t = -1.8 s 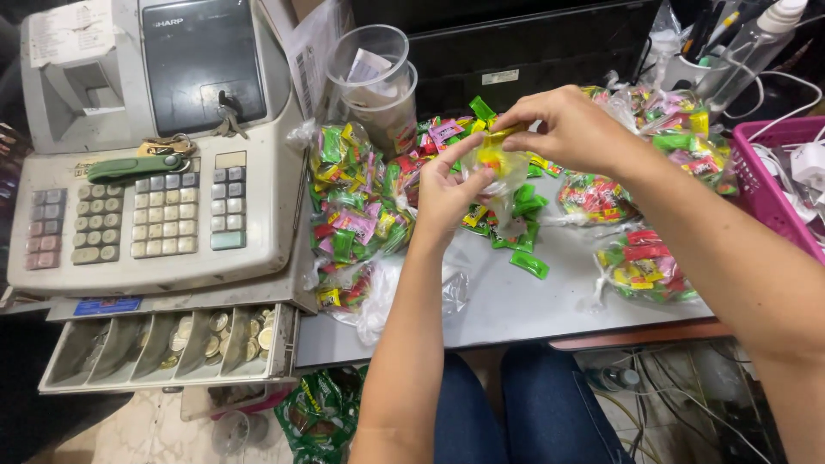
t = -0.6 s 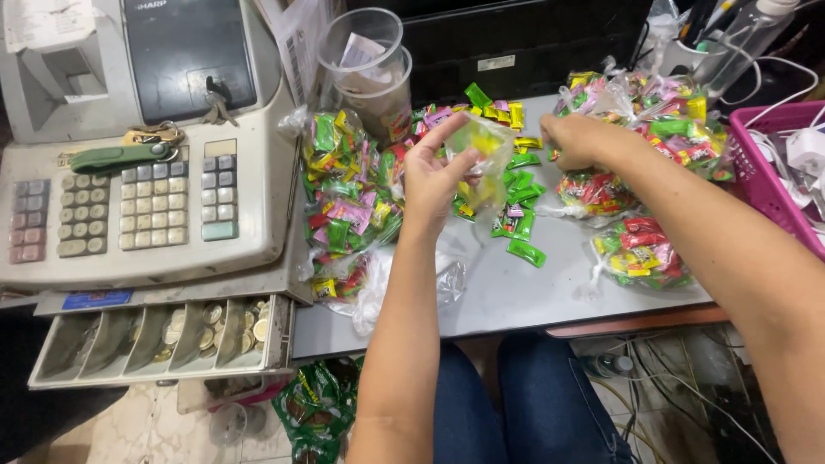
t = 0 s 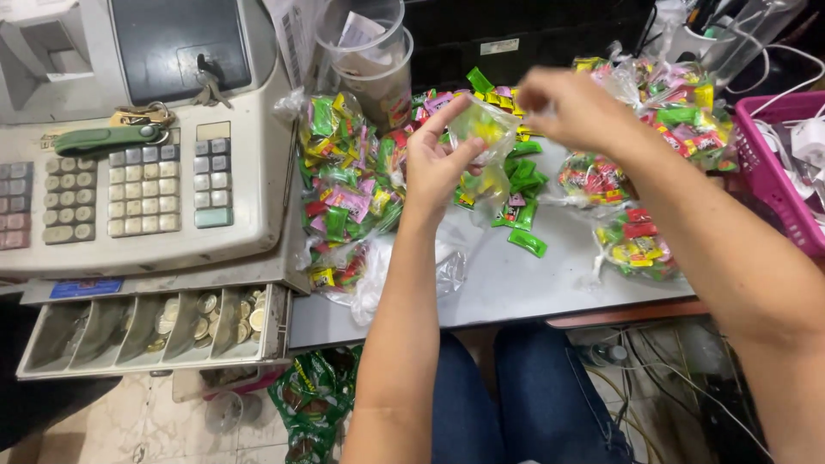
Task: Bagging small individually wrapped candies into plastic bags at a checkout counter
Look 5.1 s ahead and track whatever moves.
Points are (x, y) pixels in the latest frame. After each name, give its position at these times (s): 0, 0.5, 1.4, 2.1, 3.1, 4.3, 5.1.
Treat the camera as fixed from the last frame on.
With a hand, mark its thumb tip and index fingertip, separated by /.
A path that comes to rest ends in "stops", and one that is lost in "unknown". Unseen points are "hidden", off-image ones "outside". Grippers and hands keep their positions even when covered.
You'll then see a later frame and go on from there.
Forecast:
bunch of green wrapped candies: (525, 178) (521, 175) (507, 105) hidden hidden hidden hidden
green wrapped candies: (522, 214) (522, 214) (522, 214) (522, 214) (497, 125) hidden hidden
left hand: (482, 141)/(467, 96) (480, 142)/(464, 99) (485, 146)/(476, 99) (480, 141)/(467, 96) (494, 139)/(479, 91) (473, 135)/(452, 83) (472, 134)/(446, 81)
right hand: (526, 124)/(521, 109) (533, 195)/(542, 178) (511, 114)/(494, 101) (536, 141)/(524, 131) (520, 118)/(482, 113) (528, 164)/(517, 145) (528, 180)/(519, 174)

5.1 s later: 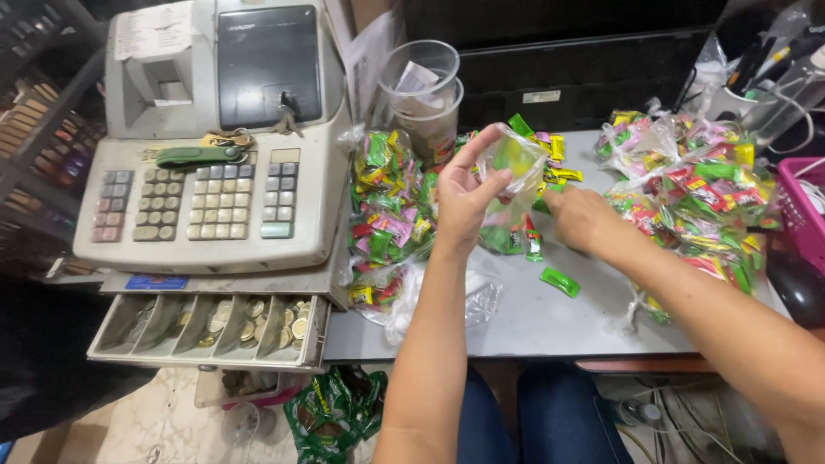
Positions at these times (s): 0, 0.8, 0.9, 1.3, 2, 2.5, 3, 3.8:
yellow and green wrapped candies: (548, 200) (588, 141) (588, 130) (536, 140) hidden hidden hidden hidden
left hand: (512, 172)/(492, 125) (518, 177)/(509, 130) (524, 178)/(512, 129) (523, 181)/(506, 128) (508, 174)/(492, 129) (513, 179)/(500, 135) (495, 172)/(489, 135) (503, 175)/(493, 135)
right hand: (561, 220)/(552, 213) (591, 136)/(588, 136) (591, 125)/(594, 117) (536, 141)/(525, 135) (545, 213)/(555, 204) (530, 178)/(515, 168) (539, 183)/(535, 172) (505, 139)/(511, 125)

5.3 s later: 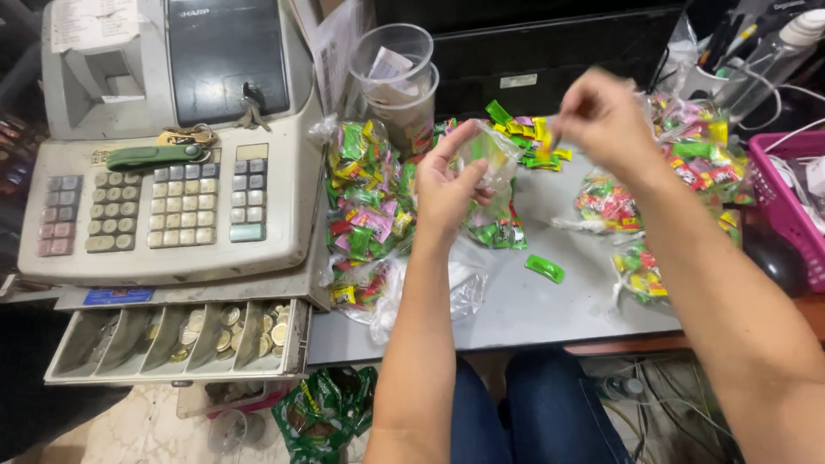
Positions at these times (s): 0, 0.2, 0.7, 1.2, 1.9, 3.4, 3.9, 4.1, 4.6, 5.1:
yellow wrapped candy: (547, 143) (483, 146) (469, 159) hidden hidden hidden hidden hidden hidden hidden
yellow and pink wrapped candies: hidden hidden hidden (551, 113) (557, 164) (533, 118) (502, 131) (498, 132) (497, 137) hidden
left hand: (485, 164)/(473, 122) (478, 169)/(470, 120) (459, 148)/(461, 116) (475, 157)/(466, 115) (476, 165)/(471, 122) (480, 172)/(477, 126) (486, 164)/(480, 125) (486, 167)/(480, 121) (488, 167)/(477, 127) (481, 168)/(473, 124)
right hand: (550, 122)/(568, 112) (498, 112)/(509, 106) (544, 172)/(543, 153) (541, 120)/(553, 90) (572, 177)/(566, 163) (547, 130)/(531, 125) (514, 136)/(503, 136) (510, 134)/(496, 128) (513, 138)/(502, 134) (512, 98)/(504, 83)

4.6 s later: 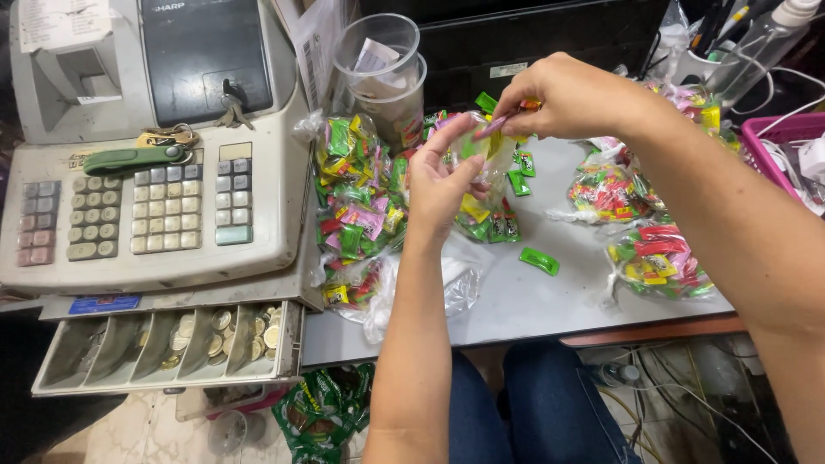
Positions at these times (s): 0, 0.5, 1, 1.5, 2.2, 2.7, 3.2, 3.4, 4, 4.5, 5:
small clear plastic candy bag: (481, 175) (481, 175) (481, 175) (481, 186) (580, 283) (469, 396) (498, 414) (475, 382) (525, 413) (543, 460) outside
red and yellow wrapped candy: hidden (509, 118) (526, 121) hidden hidden hidden hidden hidden hidden hidden hidden
left hand: (482, 159)/(471, 118) (475, 160)/(466, 114) (472, 161)/(462, 116) (467, 158)/(463, 116) (516, 321)/(547, 319) (501, 406)/(532, 400) (533, 447)/outside (505, 414)/(523, 422) (513, 457)/(523, 448) (526, 439)/(544, 413) (524, 434)/(523, 432)
right hand: (507, 129)/(496, 124) (505, 87)/(497, 71) (537, 138)/(529, 121) (475, 159)/(474, 146) (595, 228)/(606, 225) (587, 462)/outside (599, 415)/(585, 394) (558, 439)/(554, 426) (544, 449)/(546, 456) (539, 427)/(543, 419) (540, 446)/(546, 446)

